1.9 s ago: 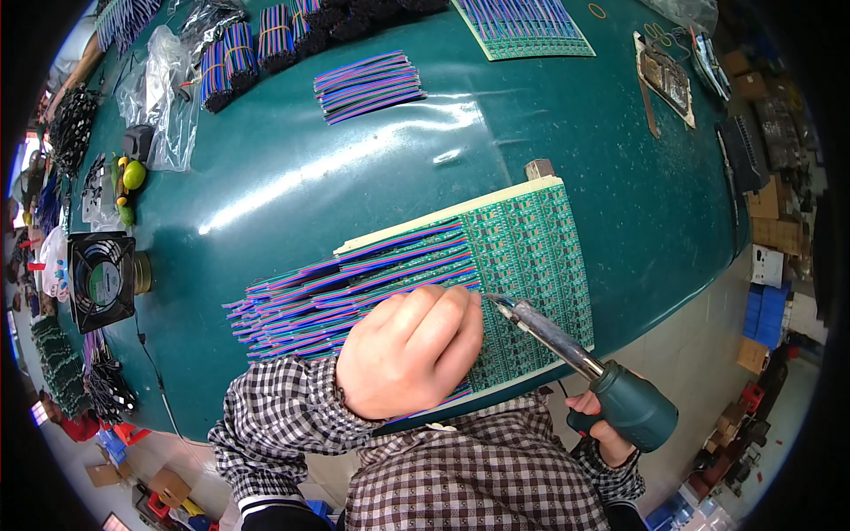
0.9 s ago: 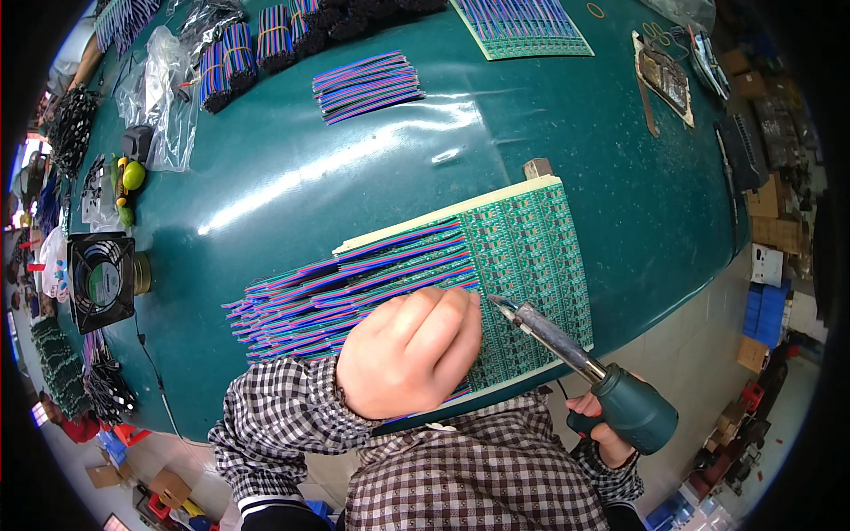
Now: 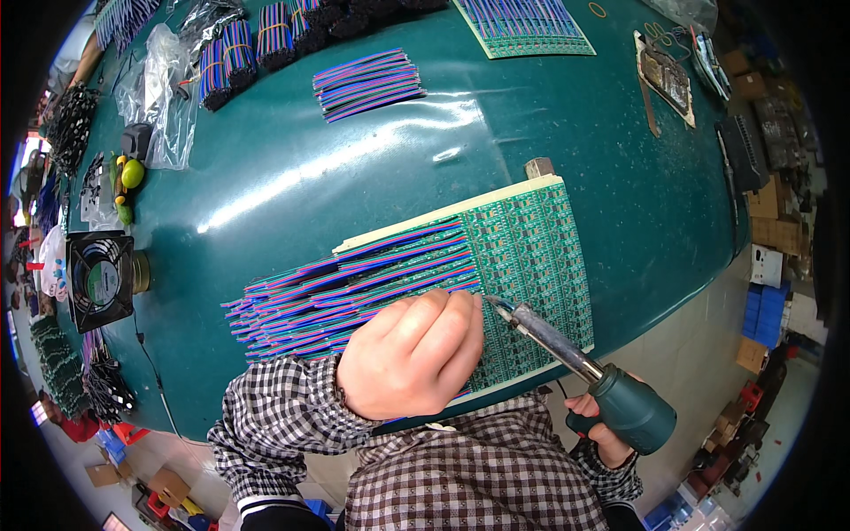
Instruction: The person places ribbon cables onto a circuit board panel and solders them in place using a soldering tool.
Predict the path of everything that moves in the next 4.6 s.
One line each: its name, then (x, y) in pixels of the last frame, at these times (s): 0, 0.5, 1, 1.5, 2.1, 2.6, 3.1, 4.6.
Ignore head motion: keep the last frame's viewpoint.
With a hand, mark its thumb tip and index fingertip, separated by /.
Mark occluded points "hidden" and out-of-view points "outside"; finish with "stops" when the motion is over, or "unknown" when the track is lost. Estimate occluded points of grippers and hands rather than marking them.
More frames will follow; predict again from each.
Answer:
green soldering gun: (607, 385) (613, 386) (683, 310) (670, 266) (683, 287) (680, 345) (631, 382) (615, 387)
left hand: (450, 334)/(473, 302) (448, 336)/(474, 302) (401, 378)/(453, 333) (400, 141)/(392, 132) (398, 278)/(407, 257) (453, 354)/(474, 308) (454, 347)/(469, 310) (455, 344)/(467, 312)
right hand: (580, 435)/(593, 388) (578, 439)/(593, 389) (695, 334)/(658, 304) (681, 288)/(648, 270) (693, 313)/(654, 284) (681, 386)/(653, 338) (623, 433)/(613, 382) (587, 438)/(599, 384)

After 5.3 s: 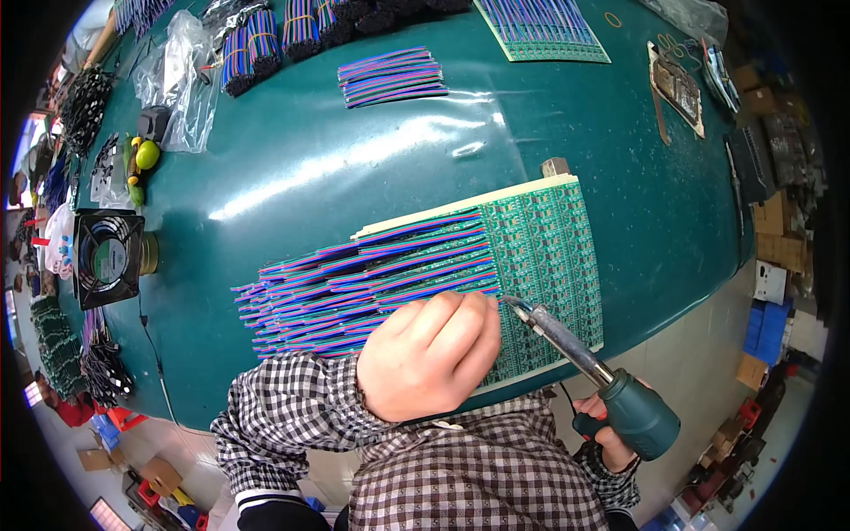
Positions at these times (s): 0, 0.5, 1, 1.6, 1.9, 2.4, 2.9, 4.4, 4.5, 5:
green soldering gun: (615, 389) (622, 391) (618, 391) (618, 390) (623, 393) (616, 393) (621, 393) (687, 267) (686, 265) (696, 265)
multicolored ribbon cable: hidden hidden hidden hidden hidden hidden hidden (421, 114) (422, 118) (364, 196)
right hand: (589, 439)/(599, 390) (587, 440)/(603, 390) (592, 441)/(606, 388) (587, 444)/(599, 393) (591, 443)/(602, 392) (593, 444)/(605, 389) (591, 444)/(608, 390) (698, 279)/(671, 263) (698, 279)/(670, 262) (703, 285)/(675, 266)

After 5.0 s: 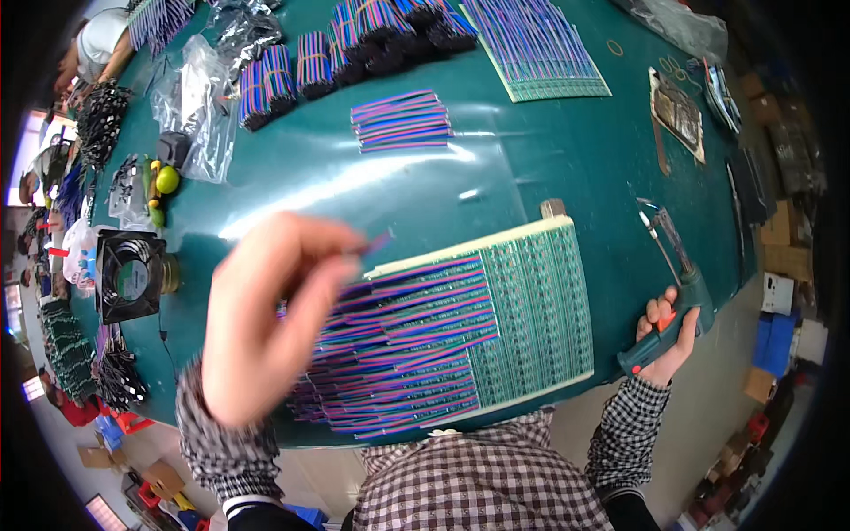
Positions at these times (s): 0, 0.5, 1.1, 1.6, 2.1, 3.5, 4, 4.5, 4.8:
green soldering gun: (689, 289) (691, 346) (659, 392) (623, 411) (614, 416) (608, 417) stops
left hand: (355, 268)/(362, 249) (457, 383)/(477, 351) (463, 375)/(484, 346) stops
right hand: (696, 308)/(669, 291) (697, 369)/(668, 344) (657, 437)/(635, 389) (601, 456)/(606, 405) (586, 462)/(600, 411) (583, 463)/(595, 416) (572, 462)/(588, 417) (572, 467)/(598, 414) (578, 466)/(597, 416)

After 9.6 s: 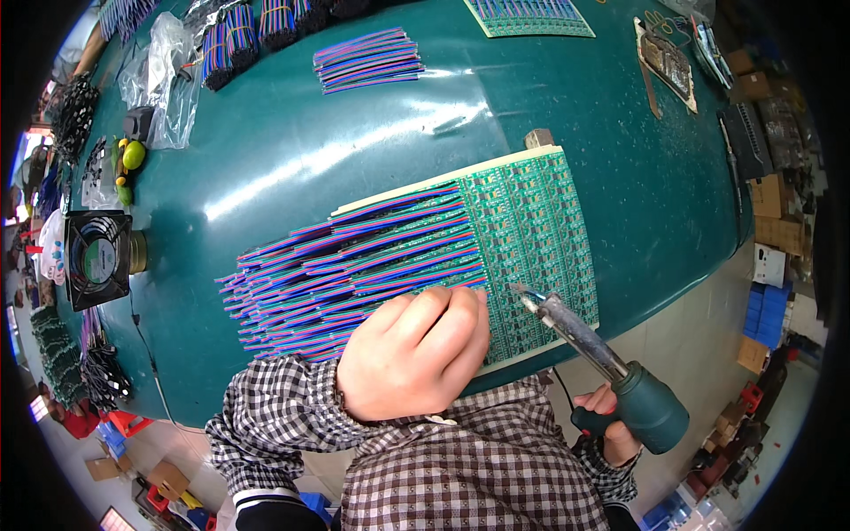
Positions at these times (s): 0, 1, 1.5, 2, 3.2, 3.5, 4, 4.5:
green soldering gun: (628, 382) (689, 315) (690, 308) (691, 303) (704, 264) (696, 257) (695, 301) (672, 355)
multicolored ribbon cable: hidden hidden hidden hidden (396, 103) (403, 115) (484, 316) hidden
left hand: (451, 330)/(478, 297) (456, 350)/(491, 309) (456, 349)/(486, 314) (456, 348)/(491, 307) (381, 115)/(375, 103) (392, 114)/(382, 105) (441, 338)/(473, 316) (457, 341)/(481, 305)
right hand: (596, 444)/(606, 382) (688, 366)/(655, 315) (691, 357)/(658, 307) (692, 353)/(660, 302) (710, 292)/(676, 265) (702, 293)/(665, 263) (698, 350)/(660, 306) (666, 405)/(646, 350)

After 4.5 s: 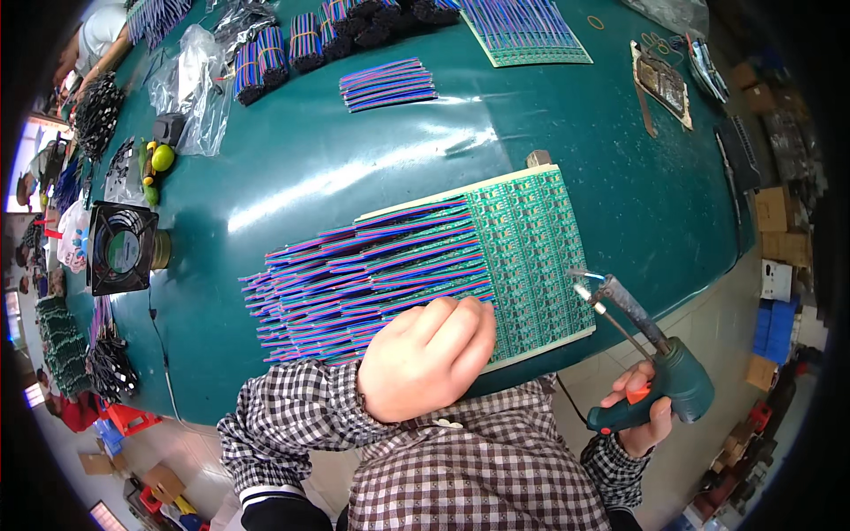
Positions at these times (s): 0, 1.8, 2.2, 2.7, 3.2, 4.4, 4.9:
green soldering gun: (669, 358) (628, 388) (628, 390) (623, 392) (619, 393) stops
right hand: (664, 406)/(644, 356) (602, 437)/(610, 384) (601, 440)/(612, 385) (593, 442)/(602, 397) (591, 444)/(613, 382) (593, 443)/(606, 392) (587, 445)/(611, 386)

